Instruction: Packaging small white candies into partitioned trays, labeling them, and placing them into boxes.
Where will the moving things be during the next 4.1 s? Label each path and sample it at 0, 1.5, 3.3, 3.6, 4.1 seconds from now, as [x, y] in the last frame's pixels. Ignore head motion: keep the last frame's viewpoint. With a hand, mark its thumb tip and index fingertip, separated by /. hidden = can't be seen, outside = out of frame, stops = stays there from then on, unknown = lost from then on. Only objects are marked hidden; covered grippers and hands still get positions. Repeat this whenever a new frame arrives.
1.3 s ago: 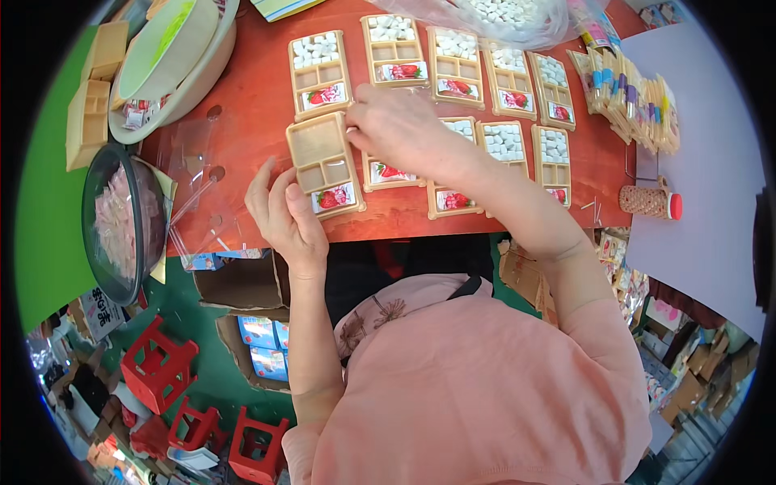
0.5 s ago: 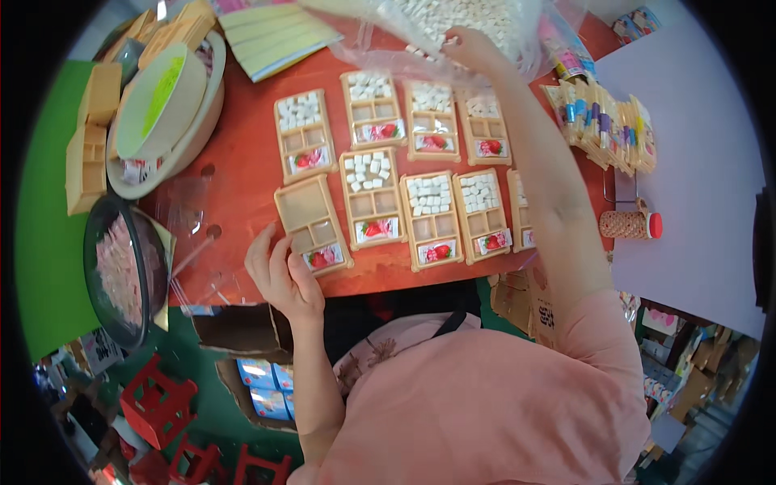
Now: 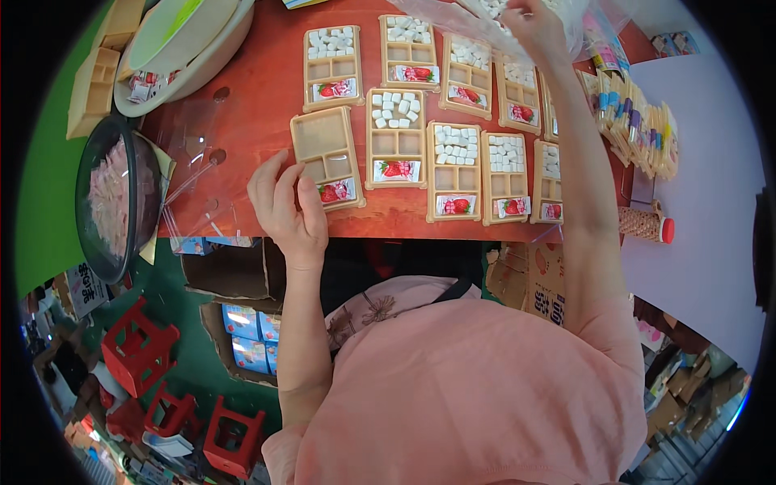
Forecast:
handful of white candies: [509, 12] [377, 123] [396, 113] [396, 113] hidden
handful of white candies: hidden hidden [486, 14] [523, 10] [325, 143]
left hand: [306, 176]/[299, 164] [348, 147]/[345, 144] [350, 194]/[313, 166] [366, 197]/[332, 164] [359, 198]/[332, 167]
right hand: [504, 12]/[511, 8] [381, 113]/[383, 104] [487, 14]/[486, 4] outside [330, 146]/[317, 130]

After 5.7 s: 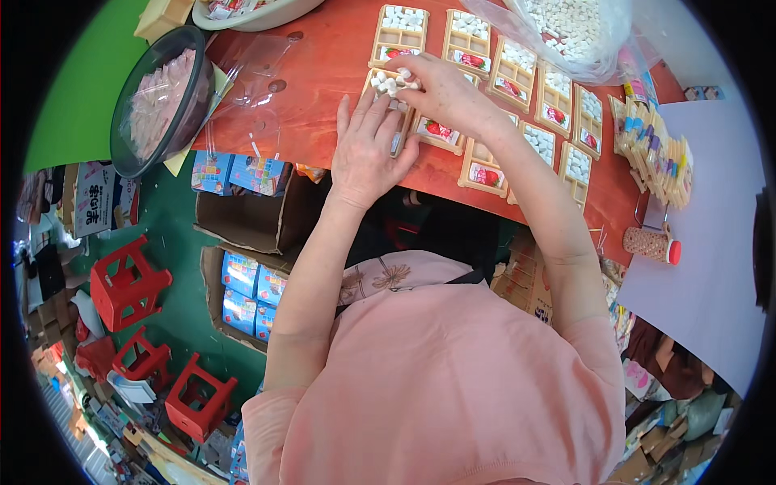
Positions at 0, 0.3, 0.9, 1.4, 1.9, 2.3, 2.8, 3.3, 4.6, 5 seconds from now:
clear plastic lid: [246, 131] [246, 131] [246, 131] [246, 131] [246, 131] [246, 131] [246, 131] [246, 131] [375, 114] [386, 109]
left hand: [410, 138]/[398, 110] [389, 126]/[376, 112] [408, 126]/[383, 96] [428, 142]/[407, 99] [400, 142]/[379, 116] [400, 143]/[376, 116] [409, 134]/[387, 95] [404, 135]/[387, 95] [346, 126]/[340, 110] [374, 118]/[358, 104]
right hand: [399, 89]/[386, 67] [406, 76]/[400, 63] [421, 88]/[428, 79] [423, 83]/[430, 79] [385, 80]/[387, 73] [404, 80]/[407, 75] [401, 95]/[402, 88] [406, 86]/[404, 79] [385, 110]/[421, 65] [395, 91]/[414, 61]

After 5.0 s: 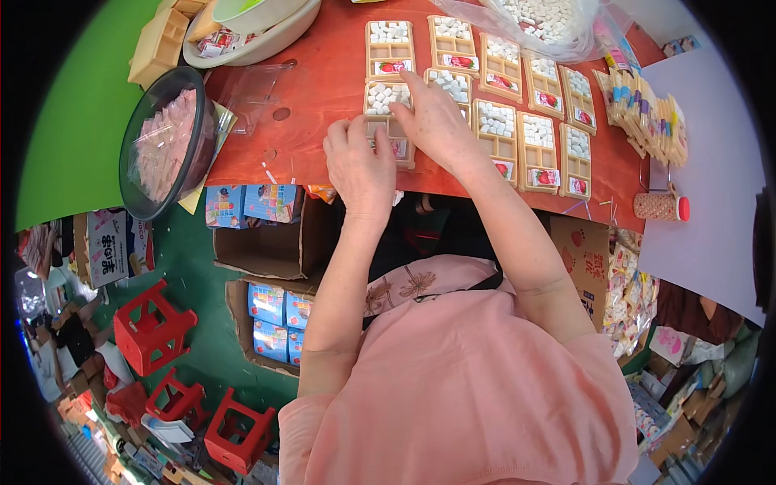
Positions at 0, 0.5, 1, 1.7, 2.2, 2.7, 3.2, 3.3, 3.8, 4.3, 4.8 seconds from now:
beige partitioned tray: [388, 122] [376, 130] [377, 136] [336, 138] stops
beige partitioned tray: [447, 112] [447, 112] [447, 112] [447, 112] [447, 113] [436, 129] [423, 141] [429, 140] [429, 142] [426, 140] [423, 138]
clear plastic lid: [388, 121] [376, 128] [376, 136] [336, 138] stops
clear plastic lid: [246, 99] [246, 99] [248, 102] [500, 112] [497, 145] stops
clear plastic lid: [259, 80] [259, 80] [259, 80] [259, 80] [259, 80] [259, 80] [259, 80] [259, 80] [262, 88] [331, 72] [426, 133]
handful of white candies: [387, 98] [376, 108] [382, 117] [337, 117] stops
left hand: [378, 131]/[361, 120] [404, 162]/[380, 134] [398, 177]/[384, 153] [361, 169]/[342, 147] [470, 157]/[462, 127] [453, 173]/[445, 146] [445, 180]/[439, 159] [443, 186]/[440, 166] [276, 117]/[276, 109] [315, 120]/[321, 107] [461, 162]/[452, 128]
right hand: [394, 103]/[406, 71] [391, 107]/[401, 92] [266, 129]/[261, 119] [501, 81]/[491, 65] [457, 71]/[457, 63] [444, 96]/[450, 91] [426, 114]/[420, 101] [427, 115]/[423, 103] [432, 117]/[422, 103] [384, 146]/[409, 74] [491, 154]/[519, 113]

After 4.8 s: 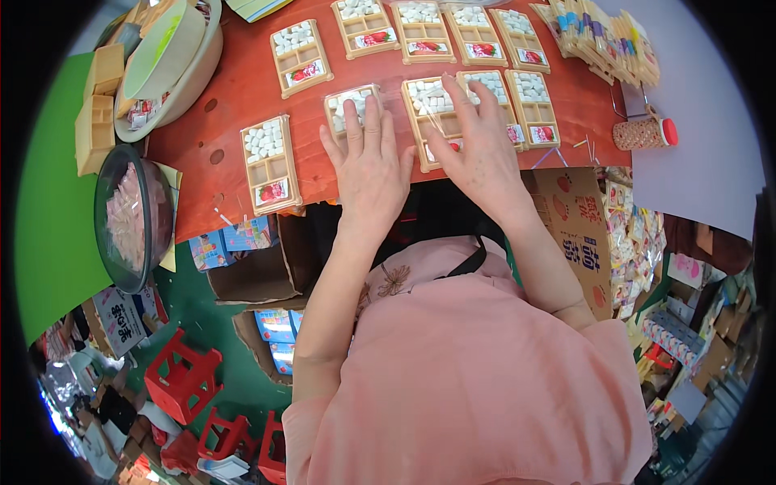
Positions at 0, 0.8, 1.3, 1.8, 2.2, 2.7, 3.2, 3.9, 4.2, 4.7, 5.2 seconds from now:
beige partitioned tray: [359, 133] [337, 138] stops
beige partitioned tray: [434, 122] [428, 120] [406, 113] stops
beige partitioned tray: [491, 112] [491, 112] [491, 112] [491, 112] [491, 112] [491, 112] [491, 112] [491, 112] [491, 112] [485, 115] [474, 111]
clear plastic lid: [434, 122] [428, 120] [407, 112] stops
clear plastic lid: [359, 129] [336, 136] stops
clear plastic lid: hidden hidden hidden hidden hidden hidden [78, 240] [455, 113] [498, 111] [485, 115] [474, 111]
left hand: [406, 146]/[386, 113] [382, 148]/[358, 113] [399, 160]/[373, 138] [212, 128]/[192, 134] [175, 181]/[166, 174] [121, 227]/[117, 230] [88, 260]/[77, 260] [446, 151]/[436, 139] [489, 176]/[495, 151] [490, 189]/[490, 152] [450, 220]/[457, 193]
right hand: [432, 129]/[450, 76] [402, 107]/[423, 70] [399, 98]/[400, 76] [421, 84]/[415, 71] [455, 65]/[448, 48] [433, 67]/[422, 49] [404, 100]/[393, 78] [478, 150]/[462, 105] [503, 112]/[533, 74] [462, 98]/[492, 74] [460, 103]/[476, 73]

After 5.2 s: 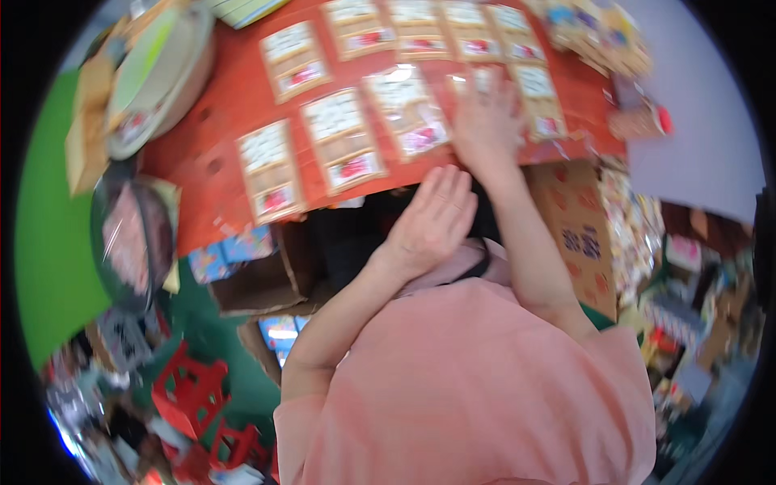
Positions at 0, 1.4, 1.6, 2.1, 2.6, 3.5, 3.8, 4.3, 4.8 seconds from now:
beige partitioned tray: [538, 102] [538, 102] [538, 102] [545, 105] [555, 105] [580, 115] stops
clear plastic lid: hidden [480, 131] [522, 135] [544, 105] [555, 105] [580, 115] stops
clear plastic lid: hidden hidden hidden hidden hidden [113, 211] [80, 259] [210, 83] [444, 83]
clear plastic lid: hidden hidden hidden hidden hidden [115, 212] [82, 259] [164, 138] [415, 124]
left hand: [462, 218]/[468, 191] [466, 131]/[474, 128] [502, 135]/[502, 123] [501, 179]/[509, 156] [480, 194]/[492, 170] [122, 224]/[121, 229] [88, 271]/[94, 271] [152, 176]/[163, 171] [371, 103]/[381, 105]
right hand: [467, 100]/[483, 71] [501, 203]/[486, 116] [528, 180]/[529, 116] [517, 98]/[551, 83] [541, 97]/[559, 83] [562, 98]/[569, 77] [501, 94]/[499, 65] [377, 106]/[356, 25] [453, 147]/[441, 79]

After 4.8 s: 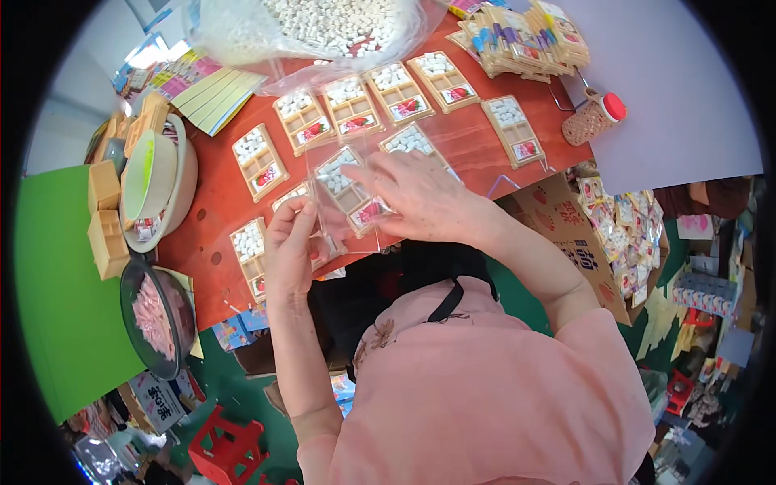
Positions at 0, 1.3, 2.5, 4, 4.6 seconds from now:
clear plastic lid: [352, 170] [441, 80] [448, 75] stops
clear plastic lid: [344, 209] [337, 226] [426, 109] [387, 96] [396, 95]
left hand: [304, 202]/[313, 201] [315, 232]/[308, 217] [438, 146]/[414, 115] [344, 63]/[342, 50] [362, 142]/[359, 132]
right hand: [382, 218]/[346, 168] [423, 80]/[448, 70] [435, 111]/[443, 81] [371, 98]/[398, 78] [371, 92]/[383, 68]

